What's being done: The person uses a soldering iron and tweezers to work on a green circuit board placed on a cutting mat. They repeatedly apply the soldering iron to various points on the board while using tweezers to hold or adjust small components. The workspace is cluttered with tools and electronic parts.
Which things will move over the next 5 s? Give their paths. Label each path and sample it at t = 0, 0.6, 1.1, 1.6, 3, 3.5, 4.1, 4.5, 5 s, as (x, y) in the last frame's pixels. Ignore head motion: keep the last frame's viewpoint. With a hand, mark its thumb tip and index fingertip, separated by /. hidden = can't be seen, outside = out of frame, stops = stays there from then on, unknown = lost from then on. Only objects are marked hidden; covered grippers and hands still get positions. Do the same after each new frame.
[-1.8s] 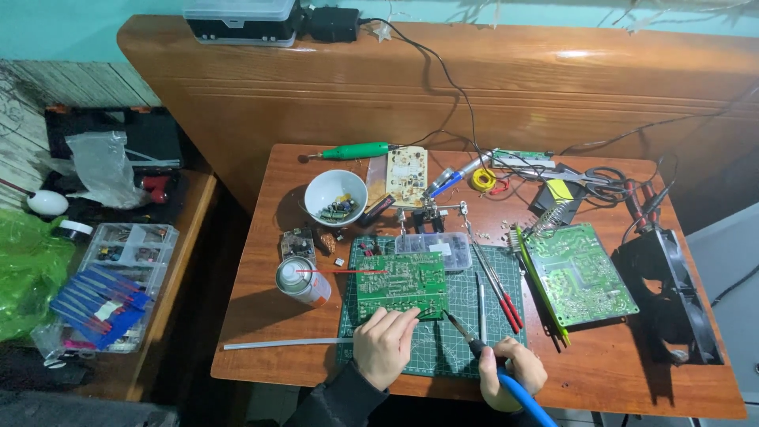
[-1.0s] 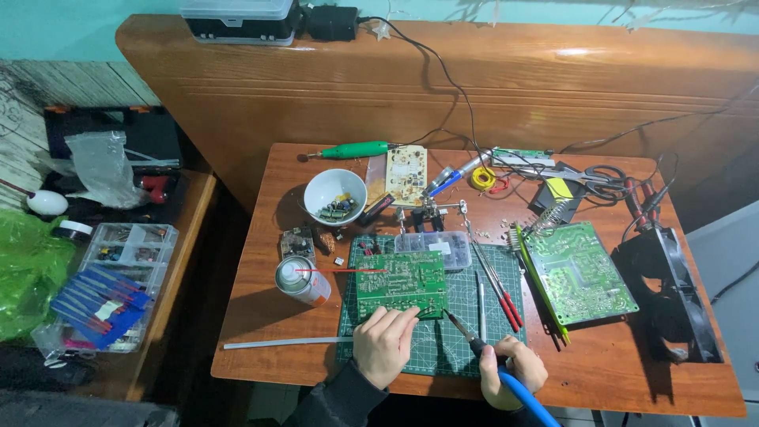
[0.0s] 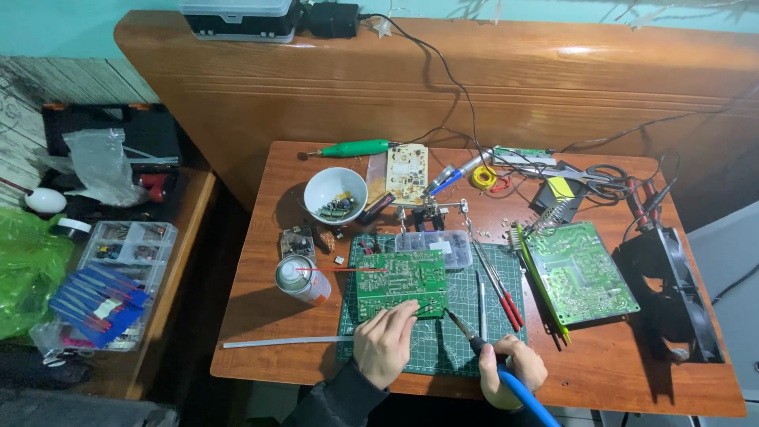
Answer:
black curved tweezers: (420, 312) (420, 313) (421, 312) (421, 312) (420, 312) (420, 318) (413, 325) (406, 328) (408, 330)
left hand: (413, 316)/(417, 304) (414, 319)/(419, 299) (414, 320)/(419, 303) (415, 321)/(418, 301) (414, 321)/(417, 303) (413, 323)/(416, 311) (402, 326)/(406, 318) (390, 326)/(401, 320) (390, 328)/(403, 324)

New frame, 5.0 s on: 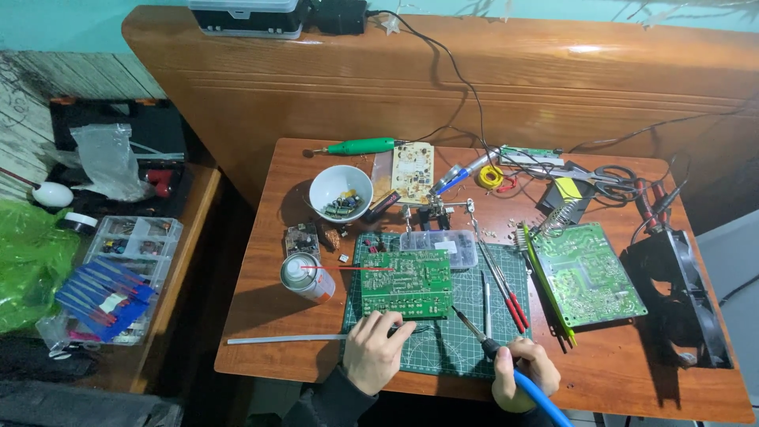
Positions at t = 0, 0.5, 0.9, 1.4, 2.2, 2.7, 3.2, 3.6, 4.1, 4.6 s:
black curved tweezers: (413, 330) (411, 331) (422, 308) (425, 308) stops
left hand: (395, 327)/(408, 323) (401, 324)/(409, 323) (411, 306)/(417, 304) stops

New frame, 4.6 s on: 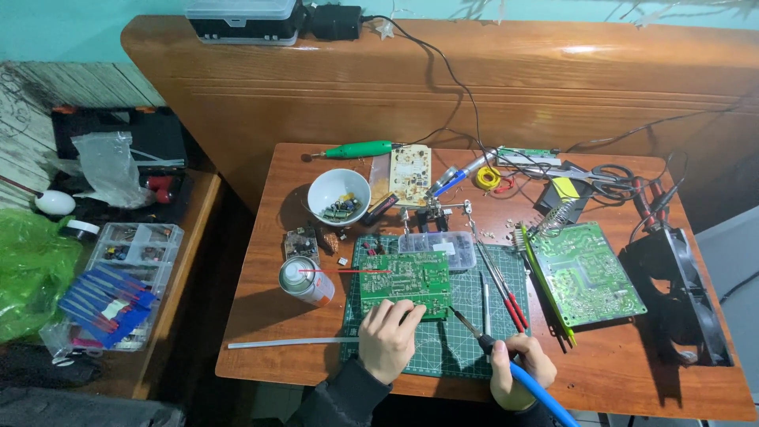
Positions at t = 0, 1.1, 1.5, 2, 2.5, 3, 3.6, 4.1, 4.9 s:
blue-handled soldering iron: (516, 371) (513, 373) (507, 375) stops
black curved tweezers: (426, 312) (426, 314) (427, 314) (427, 314) (428, 315) (428, 314) (426, 318) (423, 339) (419, 337)
left hand: (409, 310)/(420, 307) (403, 312)/(421, 309) (403, 311)/(421, 309) (402, 312)/(421, 309) (405, 311)/(422, 309) (399, 313)/(422, 309) (402, 315)/(422, 309) (420, 334)/(423, 333) (431, 340)/(419, 334)
right hand: (500, 340)/(501, 350) (496, 340)/(497, 352) (488, 343)/(492, 354) stops

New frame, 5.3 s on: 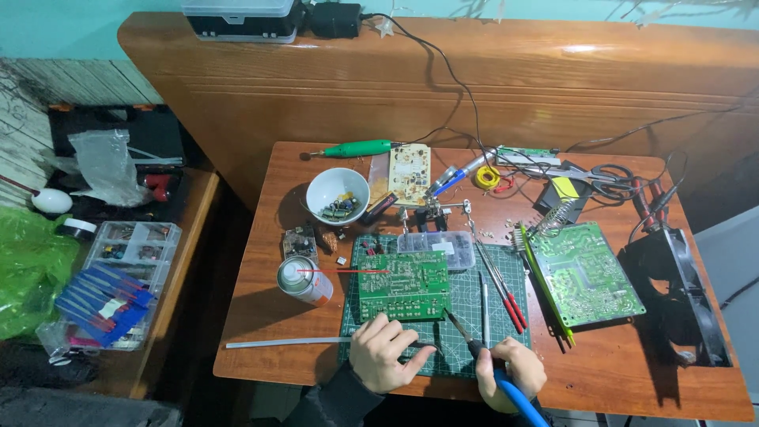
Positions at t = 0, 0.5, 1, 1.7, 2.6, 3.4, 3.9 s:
black curved tweezers: (420, 345) (409, 320) (412, 326) (414, 331) (411, 325) stops
left hand: (433, 346)/(412, 344) (416, 320)/(398, 322) (402, 319)/(401, 324) stops

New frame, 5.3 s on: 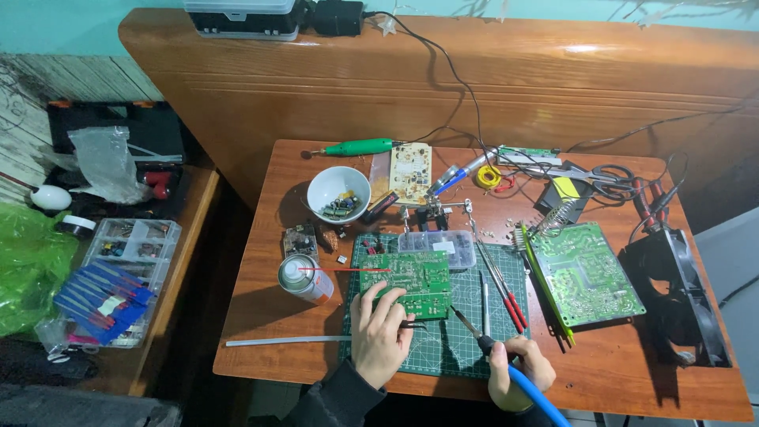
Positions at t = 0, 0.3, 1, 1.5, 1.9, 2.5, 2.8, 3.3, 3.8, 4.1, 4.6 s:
black curved tweezers: (412, 324) (412, 324) (411, 324) (411, 324) (411, 326) (411, 326) (411, 326) (413, 325) (425, 334) stops
left hand: (402, 316)/(397, 327) (401, 316)/(398, 326) (403, 314)/(398, 327) (403, 315)/(398, 326) (404, 314)/(399, 326) (404, 313)/(397, 326) (401, 315)/(397, 325) (420, 322)/(400, 328) (423, 339)/(419, 328) (419, 337)/(414, 332) (409, 324)/(419, 326)

